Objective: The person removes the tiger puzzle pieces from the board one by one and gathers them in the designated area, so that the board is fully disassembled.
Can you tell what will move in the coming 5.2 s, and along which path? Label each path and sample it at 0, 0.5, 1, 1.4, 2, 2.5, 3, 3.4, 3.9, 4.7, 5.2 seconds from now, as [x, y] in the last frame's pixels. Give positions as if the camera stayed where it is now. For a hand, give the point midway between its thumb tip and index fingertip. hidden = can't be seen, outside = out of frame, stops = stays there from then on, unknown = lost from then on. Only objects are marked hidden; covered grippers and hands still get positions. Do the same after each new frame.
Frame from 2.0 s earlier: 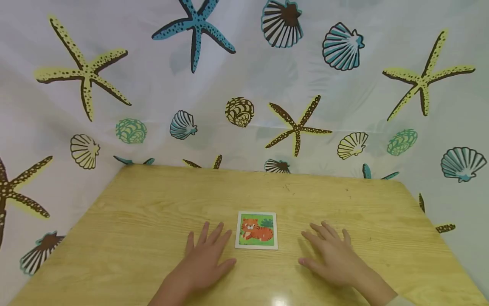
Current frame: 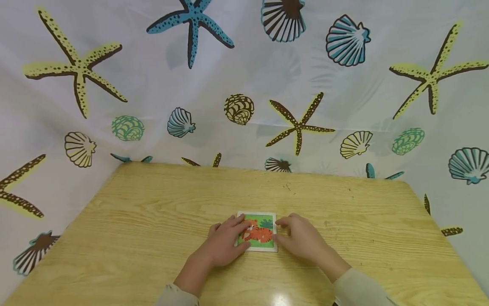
right hand: [259, 223] [255, 220] [254, 220] [255, 220] [255, 218] [255, 218] [255, 218] [255, 217] [253, 213] stops

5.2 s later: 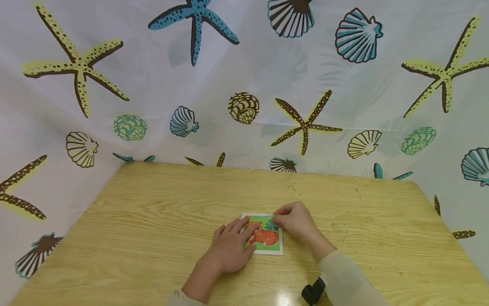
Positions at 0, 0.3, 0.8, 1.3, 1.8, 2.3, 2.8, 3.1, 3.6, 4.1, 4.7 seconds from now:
teal and green leaf puzzle piece: [272, 222] [272, 222] [271, 222] [271, 222] [276, 220] [280, 220] [286, 218] [288, 217] [291, 219] stops
right hand: [257, 210] [256, 210] [254, 211] [255, 210] [261, 207] [266, 207] [271, 207] [274, 207] [276, 209] stops

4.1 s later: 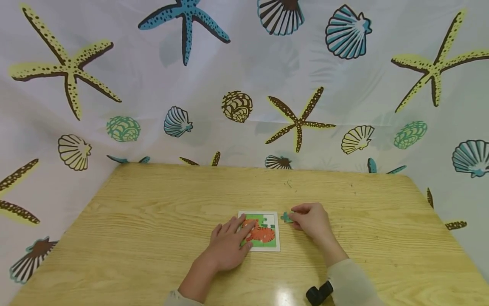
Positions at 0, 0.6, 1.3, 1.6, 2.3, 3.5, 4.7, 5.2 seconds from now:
right hand: [273, 207] [273, 210] [274, 205] [265, 209] [257, 222] stops

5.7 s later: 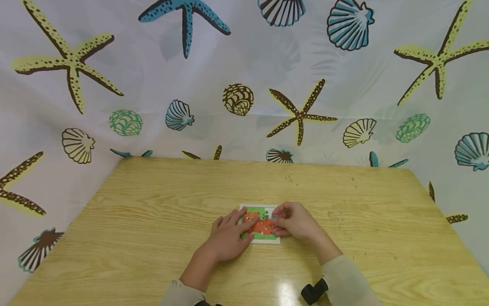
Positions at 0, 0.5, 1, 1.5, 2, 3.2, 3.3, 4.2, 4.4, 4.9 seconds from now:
orange and teal tiger-back puzzle piece: [269, 223] [269, 221] [271, 217] [278, 215] [285, 211] [297, 208] [298, 208] [306, 210] stops
right hand: [257, 211] [257, 209] [259, 206] [265, 204] [272, 202] [282, 199] [283, 199] [290, 201] stops

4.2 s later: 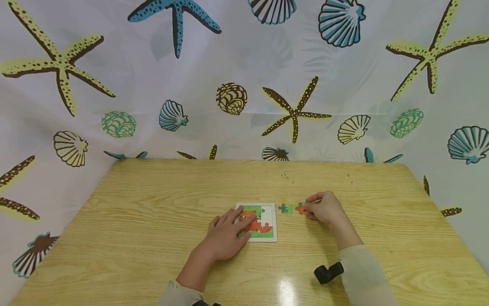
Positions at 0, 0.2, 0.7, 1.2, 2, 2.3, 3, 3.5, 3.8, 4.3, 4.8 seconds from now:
right hand: [286, 199] [287, 199] [288, 201] [288, 202] [287, 198] [284, 198] [269, 202] [262, 210] [259, 214] [257, 220] [257, 223]

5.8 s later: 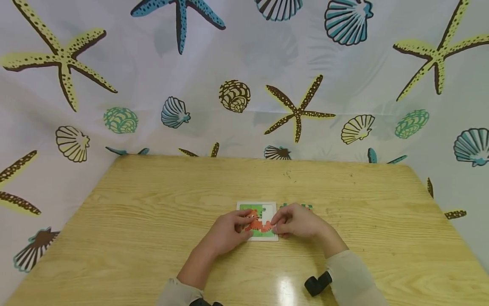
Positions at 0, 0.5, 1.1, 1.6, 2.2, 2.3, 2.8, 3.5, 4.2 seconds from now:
orange and green corner puzzle piece: [267, 229] [268, 229] [269, 226] [273, 223] [276, 219] [276, 219] [279, 218] [283, 215] [290, 213]
right hand: [257, 221] [258, 221] [258, 218] [260, 213] [261, 208] [261, 207] [263, 206] [267, 203] [272, 201]

